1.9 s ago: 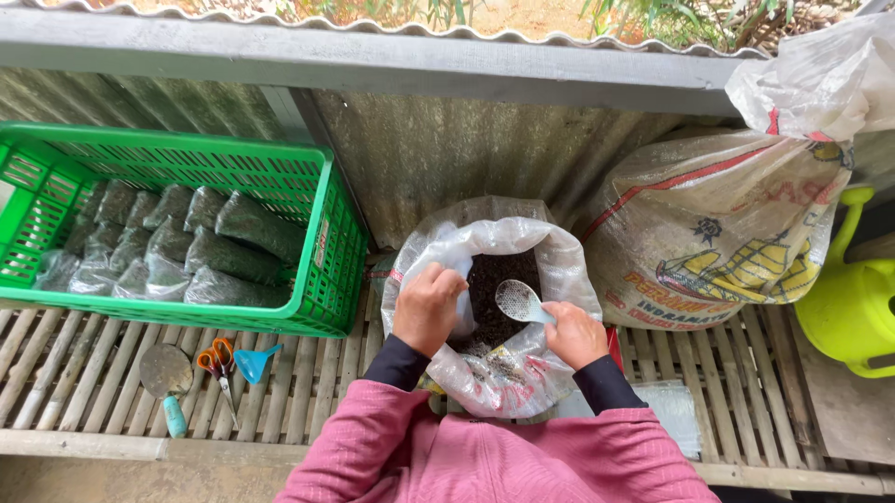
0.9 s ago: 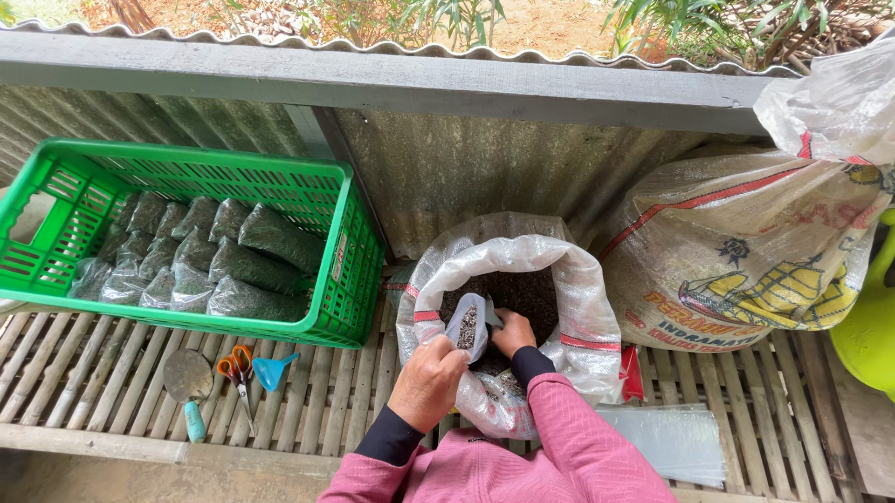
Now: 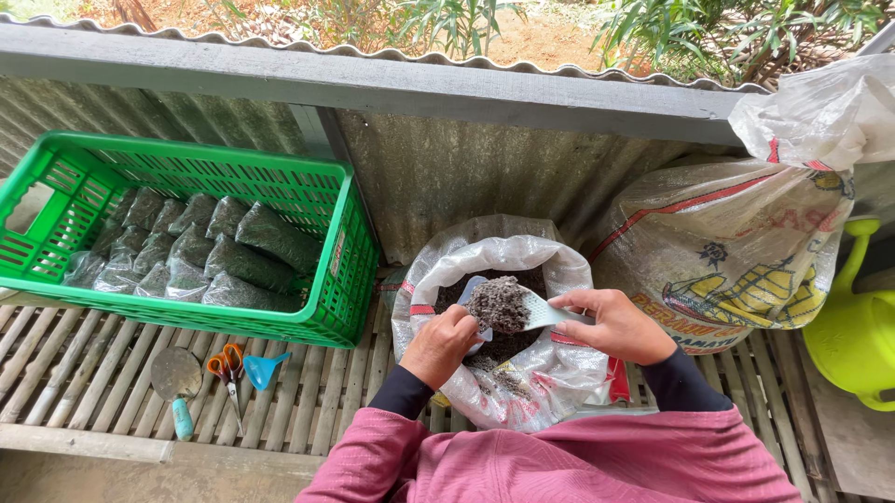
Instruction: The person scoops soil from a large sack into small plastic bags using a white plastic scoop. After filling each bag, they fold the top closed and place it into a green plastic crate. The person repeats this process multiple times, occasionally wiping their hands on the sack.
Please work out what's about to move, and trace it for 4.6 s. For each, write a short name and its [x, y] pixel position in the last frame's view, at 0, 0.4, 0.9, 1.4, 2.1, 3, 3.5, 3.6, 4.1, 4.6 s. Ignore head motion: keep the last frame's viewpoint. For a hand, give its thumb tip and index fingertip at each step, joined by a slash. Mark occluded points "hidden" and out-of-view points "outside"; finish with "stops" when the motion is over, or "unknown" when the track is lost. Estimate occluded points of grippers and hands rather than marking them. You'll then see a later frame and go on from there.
white plastic scoop: [529, 309] [516, 312] [526, 283] [523, 295] [491, 324] [536, 305] [491, 297] [497, 291] [519, 312] [500, 314]
left hand: [480, 341]/[470, 332] [487, 346]/[475, 338] [479, 328]/[467, 325] [469, 339]/[459, 338] [467, 339]/[459, 336] [478, 338]/[472, 335] [481, 336]/[476, 332] [478, 333]/[473, 329] [464, 328]/[459, 326] [465, 331]/[460, 330]
right hand: [562, 330]/[551, 305] [544, 322]/[537, 311] [563, 305]/[554, 291] [533, 319]/[531, 309] [476, 327]/[472, 316] [571, 320]/[557, 296] [525, 311]/[519, 304] [532, 309]/[522, 299] [539, 332]/[535, 323] [508, 330]/[506, 313]

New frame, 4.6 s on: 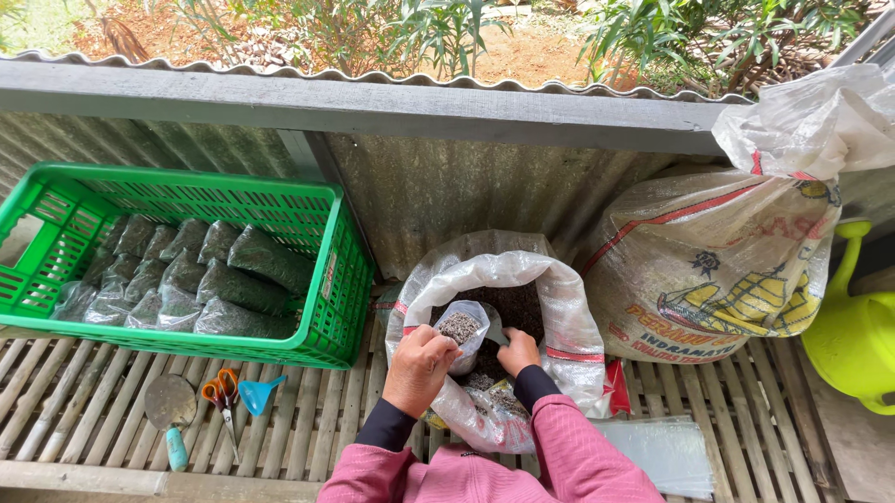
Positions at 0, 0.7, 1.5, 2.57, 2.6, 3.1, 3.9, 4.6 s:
white plastic scoop: [496, 328] [508, 322] [518, 282] [515, 317] [519, 313] [499, 302] [516, 334] [532, 364]
small clear plastic bag of soil: [461, 331] [460, 332] [460, 330] [460, 331] [460, 330] [460, 331] [459, 338] [490, 330]
left hand: [457, 351]/[451, 350] [455, 352]/[451, 350] [446, 346]/[448, 344] [441, 349]/[447, 345] [441, 349]/[447, 345] [446, 346]/[447, 344] [429, 333]/[432, 331] [459, 311]/[461, 313]
right hand: [505, 345]/[503, 328] [526, 340]/[524, 323] [554, 317]/[544, 296] [532, 338]/[530, 319] [536, 335]/[533, 315] [540, 333]/[527, 310] [484, 325]/[489, 321] [519, 309]/[523, 309]

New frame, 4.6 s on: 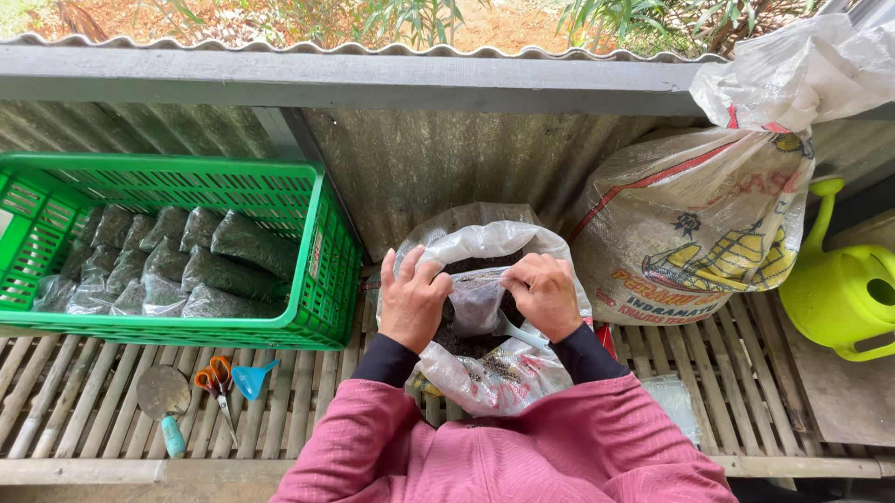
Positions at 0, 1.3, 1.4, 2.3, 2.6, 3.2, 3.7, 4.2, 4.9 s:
left hand: [444, 285]/[447, 287] [469, 259]/[460, 271] [470, 262]/[468, 268] [464, 292]/[462, 289] [466, 295]/[465, 296] [464, 294]/[463, 296] [461, 290]/[463, 297] [458, 293]/[450, 278] [448, 286]/[449, 295]
right hand: [503, 280]/[507, 280] [492, 254]/[490, 254] [493, 255]/[490, 257] [492, 292]/[487, 285] [487, 293]/[480, 288] [481, 291]/[474, 293] [482, 286]/[476, 288] [484, 288]/[478, 287] [495, 290]/[503, 269]

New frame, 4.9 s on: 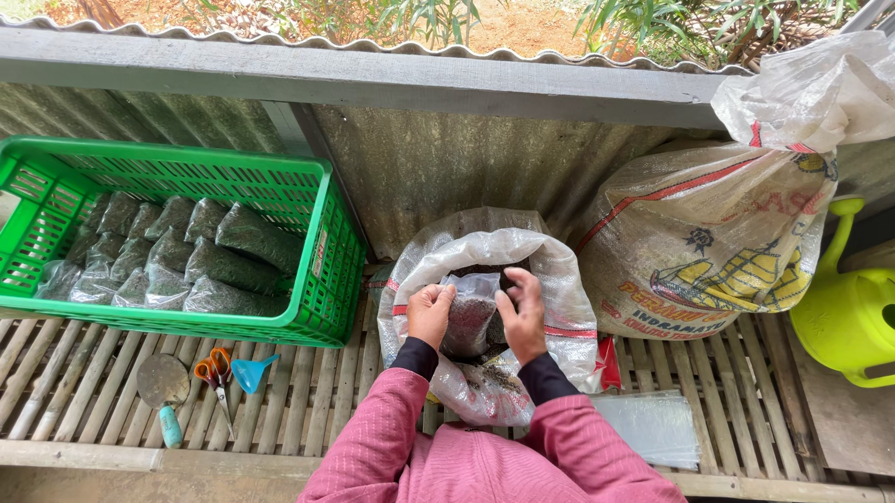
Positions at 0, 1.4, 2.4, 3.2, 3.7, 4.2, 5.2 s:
small clear plastic bag of soil: [470, 314] [478, 322] [480, 297] [373, 337] [135, 359] [84, 282] [197, 244]
left hand: [452, 287]/[452, 297] [475, 336]/[480, 291] [454, 268]/[432, 255] [338, 304]/[339, 283] [83, 324]/[91, 296] [23, 270]/[28, 261] [197, 245]/[181, 236]
right hand: [500, 294]/[508, 273] [503, 320]/[503, 268] [532, 301]/[506, 298] [455, 329]/[438, 325] [277, 335]/[262, 329] [222, 250]/[203, 250] [244, 214]/[253, 227]

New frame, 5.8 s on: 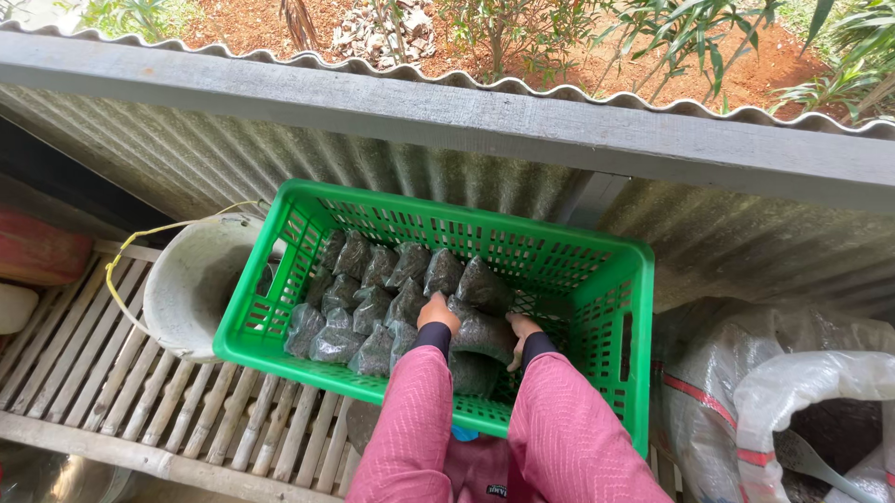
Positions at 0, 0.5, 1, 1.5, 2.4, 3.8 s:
left hand: [449, 316]/[441, 299] [460, 314]/[458, 300] [464, 321]/[460, 307] [477, 323]/[466, 284] [496, 313]/[482, 282] [797, 470]/[788, 408]
right hand: [507, 304]/[516, 323] [508, 304]/[517, 322] [508, 300]/[518, 316] [486, 300]/[509, 280] [504, 306]/[525, 275] [822, 476]/[894, 453]

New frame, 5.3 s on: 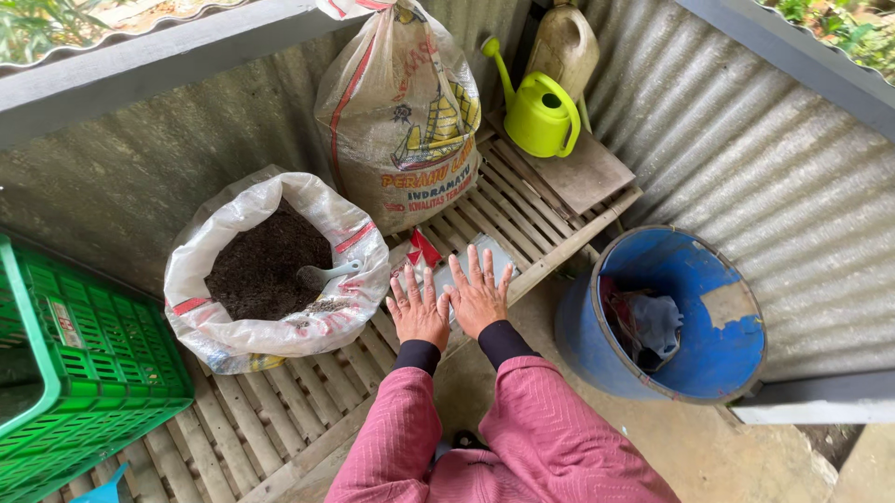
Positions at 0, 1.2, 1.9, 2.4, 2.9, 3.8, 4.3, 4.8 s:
empty clear plastic bag: [473, 272] [473, 272] [473, 272] [476, 268] [492, 240] [339, 282] [273, 269] [250, 265]
left hand: [444, 296]/[426, 271] [489, 276]/[471, 261] [488, 285]/[473, 272] [485, 261]/[464, 235] [477, 247]/[486, 221] [323, 272]/[304, 273] [259, 251]/[238, 250] [225, 272]/[215, 280]
right hand: [448, 288]/[453, 257] [488, 273]/[487, 255] [494, 259]/[495, 256] [500, 248]/[502, 244] [490, 242]/[488, 241] [350, 268]/[350, 256] [283, 239]/[292, 236] [298, 218]/[298, 216]

